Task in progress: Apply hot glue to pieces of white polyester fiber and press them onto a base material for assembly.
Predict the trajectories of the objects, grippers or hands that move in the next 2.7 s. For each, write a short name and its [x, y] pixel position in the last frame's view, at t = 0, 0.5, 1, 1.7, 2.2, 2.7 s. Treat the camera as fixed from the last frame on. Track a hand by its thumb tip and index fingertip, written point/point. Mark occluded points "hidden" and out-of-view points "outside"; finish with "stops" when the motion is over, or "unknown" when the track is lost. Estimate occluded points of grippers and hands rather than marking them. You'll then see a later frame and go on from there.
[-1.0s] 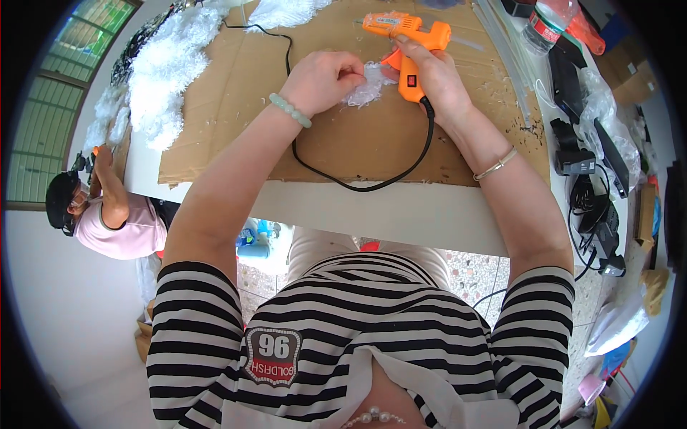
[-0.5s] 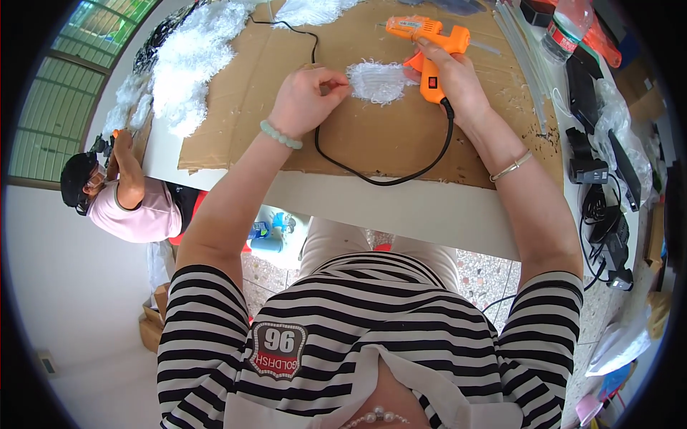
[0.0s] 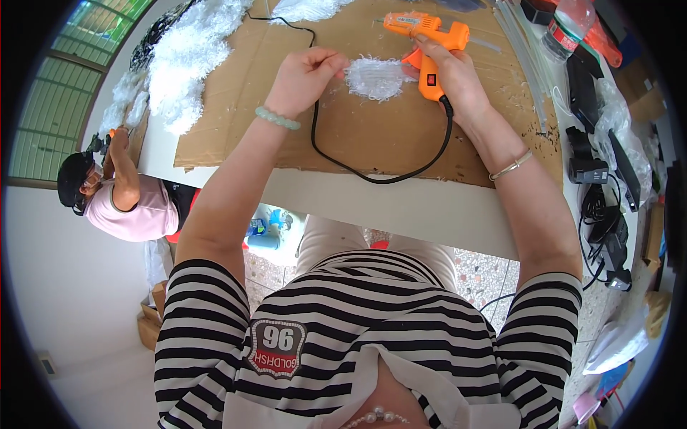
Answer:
orange hot glue gun: [432, 42] [431, 40] [433, 43] [457, 38] [437, 71] [424, 67]
small white polyester fiber piece: [377, 78] [377, 78] [377, 78] [391, 75] [383, 81] [384, 82]
left hand: [345, 64]/[348, 67] [345, 62]/[348, 59] [352, 51]/[359, 42] [361, 64]/[362, 57] [361, 56]/[365, 56] [360, 55]/[365, 55]
right hand: [420, 38]/[412, 40] [420, 37]/[411, 41] [421, 38]/[411, 42] [441, 48]/[432, 49] [425, 90]/[428, 90] [412, 82]/[422, 95]

